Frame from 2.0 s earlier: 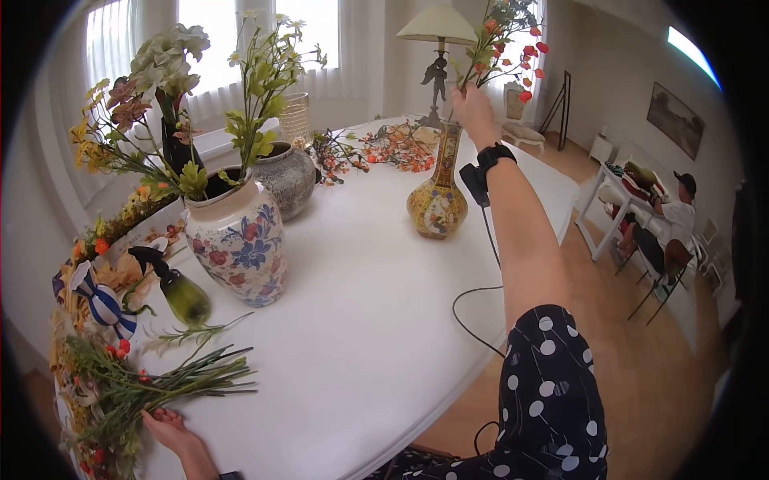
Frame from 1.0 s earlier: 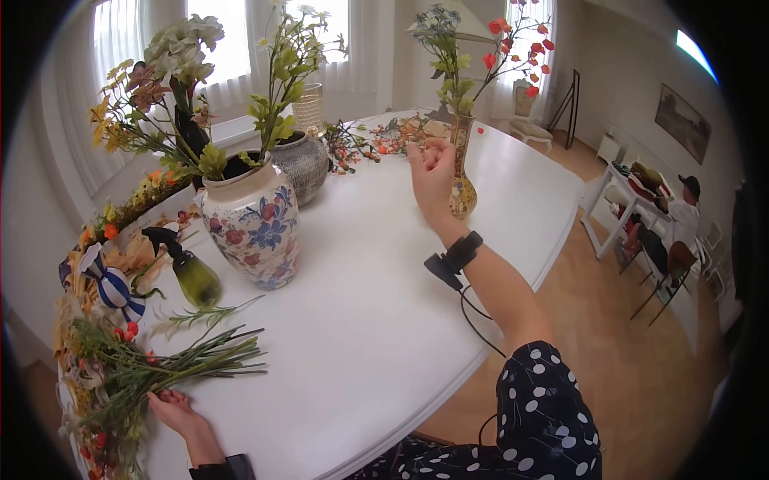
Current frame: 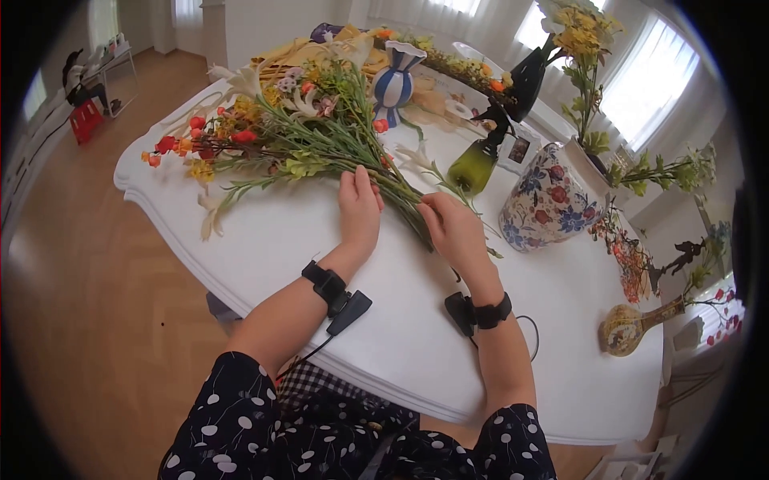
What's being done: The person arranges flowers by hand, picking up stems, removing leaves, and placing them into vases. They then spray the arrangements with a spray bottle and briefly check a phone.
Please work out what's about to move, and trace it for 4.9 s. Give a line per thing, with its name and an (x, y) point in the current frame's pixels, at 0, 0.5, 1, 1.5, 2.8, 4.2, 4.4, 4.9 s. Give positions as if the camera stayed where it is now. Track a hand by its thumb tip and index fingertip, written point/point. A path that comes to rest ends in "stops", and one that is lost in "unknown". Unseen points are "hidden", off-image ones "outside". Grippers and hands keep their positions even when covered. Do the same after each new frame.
branch of red and orange flowers: (240, 140) (240, 140) (240, 140) (237, 152) (236, 145) (237, 122) stops
yellow daisy stem with green leaves: (282, 150) (282, 150) (282, 150) (282, 150) (281, 142) (282, 138) (283, 136) (291, 125)
left hand: (358, 165)/(367, 183) (365, 168)/(371, 178) (357, 166)/(364, 178) (352, 164)/(363, 178) (361, 161)/(374, 171) (367, 164)/(375, 171) (368, 163)/(375, 171) (380, 163)/(382, 168)
right hand: (424, 210)/(427, 205) (424, 209)/(426, 209) (440, 211)/(440, 211) (441, 210)/(438, 207) (448, 205)/(445, 199) (440, 209)/(434, 210) (442, 208)/(436, 207) (425, 215)/(421, 218)

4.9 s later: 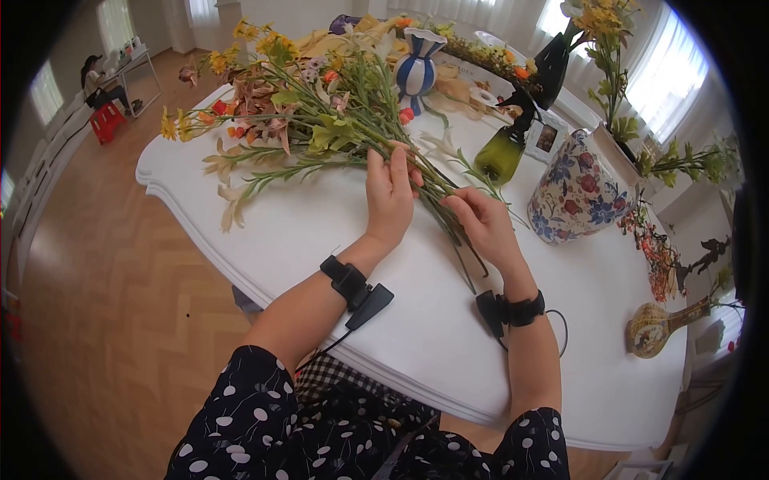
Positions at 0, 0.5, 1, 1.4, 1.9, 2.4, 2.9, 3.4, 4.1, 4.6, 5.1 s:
pink orchid stem with green buds: (322, 120) (415, 52) (523, 100) (532, 56) outside (644, 23) hidden hidden hidden hidden hidden
yellow daisy stem with green leaves: (306, 114) (295, 124) (317, 134) (322, 139) stops
left hand: (401, 150)/(403, 156) (388, 146)/(397, 154) (408, 153)/(415, 157) (416, 159)/(423, 184) (452, 195)/(441, 223) (485, 251)/(488, 262) (537, 302)/(539, 305) (552, 291)/(553, 286) (567, 320)/(562, 317) (566, 323)/(571, 305) (554, 305)/(554, 298)
right hand: (449, 204)/(445, 208) (487, 180)/(482, 180) (524, 169)/(501, 173) (521, 173)/(500, 182) (527, 174)/(507, 191) (576, 214)/(547, 249) (614, 260)/(568, 262) (643, 255)/(642, 238) (676, 320)/(681, 306) unknown

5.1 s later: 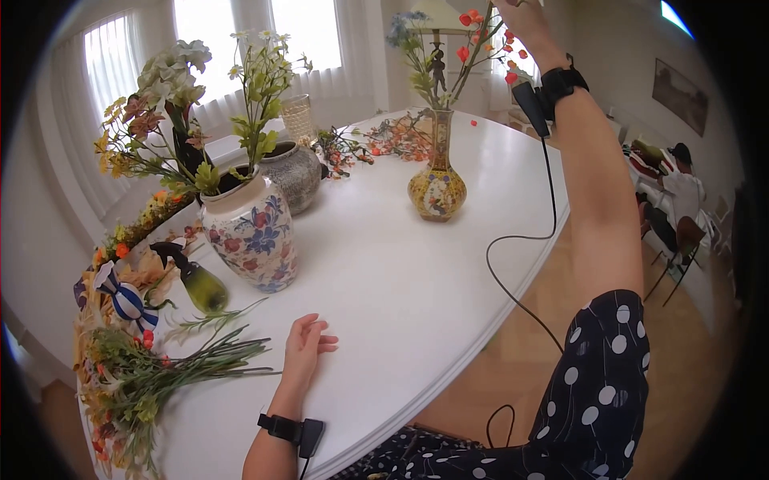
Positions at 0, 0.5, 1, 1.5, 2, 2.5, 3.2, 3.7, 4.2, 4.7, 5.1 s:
pink orchid stem with green buds: (494, 18) (472, 24) (459, 19) (451, 29) (424, 22) (400, 10) stops
branch of red and orange flowers: (106, 432) (106, 432) (106, 432) (106, 432) (106, 432) (106, 432) (106, 432) (106, 432) (106, 432) (111, 421) (102, 414)
right hand: outside (464, 16)/(474, 15) (452, 23)/(460, 22) (445, 80)/(448, 79) (439, 101)/(448, 99) (385, 128)/(393, 129) (202, 237)/(202, 237) (212, 353)/(207, 345) (214, 357)/(208, 351) (201, 343)/(199, 338) (201, 342)/(199, 336)

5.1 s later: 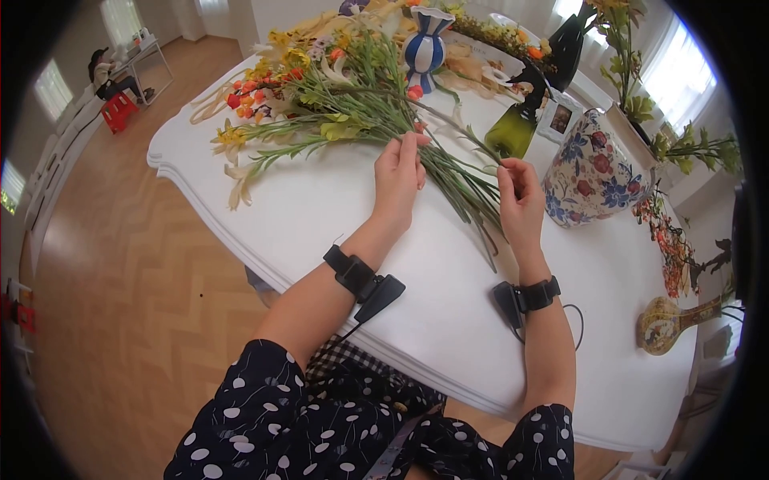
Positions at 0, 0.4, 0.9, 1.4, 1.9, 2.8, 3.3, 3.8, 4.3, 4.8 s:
branch of red and orange flowers: (288, 78) (299, 67) (284, 72) (248, 96) (261, 81) (296, 74) (677, 104) hidden hidden hidden
yellow daisy stem with green leaves: (318, 110) (309, 103) (294, 96) (302, 95) (327, 68) (339, 78) (305, 100) (319, 101) stops
left hand: (413, 136)/(426, 146) (403, 123)/(423, 119) (399, 115)/(420, 107) (402, 118)/(420, 120) (413, 123)/(430, 128) (448, 143)/(464, 152) (421, 133)/(449, 140) (421, 136)/(446, 144) (425, 137)/(448, 145) (428, 139)/(451, 148)
right hand: (501, 171)/(502, 165) (492, 176)/(490, 169) (488, 179)/(487, 172) (476, 185)/(469, 183) (467, 189)/(466, 174) (408, 111)/(409, 112) unknown

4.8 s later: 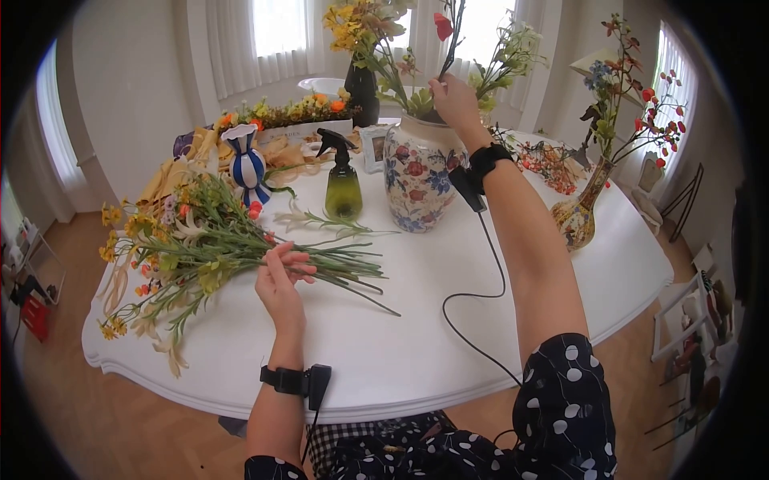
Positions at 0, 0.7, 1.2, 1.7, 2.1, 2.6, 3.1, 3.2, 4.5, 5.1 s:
branch of red and orange flowers: (454, 24) (433, 28) (443, 24) (378, 23) stops
yellow daisy stem with green leaves: (192, 258) (196, 259) (195, 259) (202, 251) (189, 253) (248, 185) (267, 228) (280, 214) (274, 259) (671, 242)
left hand: (269, 252)/(291, 246) (272, 253)/(294, 247) (273, 252)/(294, 248) (279, 254)/(299, 247) (282, 259)/(305, 248) (324, 247)/(342, 247) (365, 255)/(374, 244) (366, 254)/(375, 241) (393, 280)/(393, 280) (506, 313)/(516, 297)
right hand: (433, 80)/(438, 83) (429, 116)/(433, 113) (432, 123)/(439, 109) (379, 245)/(377, 238) (367, 298)/(363, 305) (372, 276)/(365, 285) (379, 279)/(372, 274) (383, 279)/(377, 274) (411, 298)/(419, 281) (615, 241)/(620, 233)

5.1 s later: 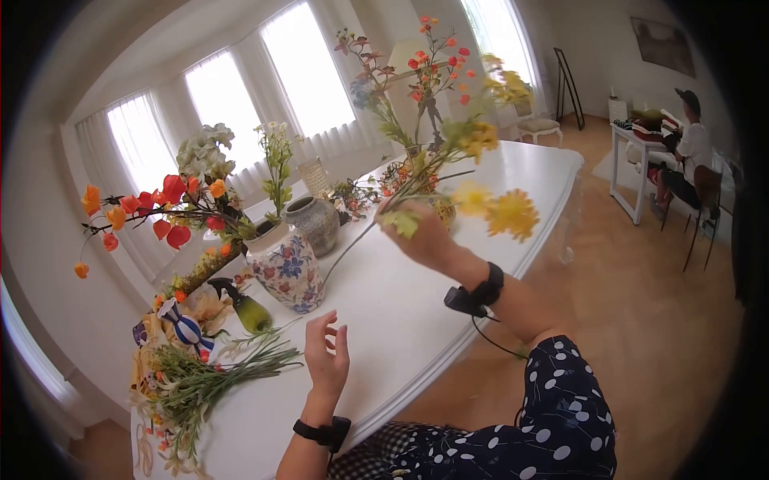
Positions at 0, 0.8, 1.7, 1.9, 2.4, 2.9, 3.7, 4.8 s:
yellow daisy stem with green leaves: (447, 168) (402, 56) (390, 85) (383, 102) (381, 107) (378, 113) (381, 111) (323, 154)
left hand: (340, 328)/(335, 314) (297, 338)/(306, 336) stops
right hand: (388, 220)/(387, 211) (401, 59)/(400, 53) (408, 117)/(414, 116) (409, 129)/(413, 127) (412, 132)/(412, 127) (405, 128)/(400, 115) (400, 142)/(395, 121) (251, 333)/(245, 329)

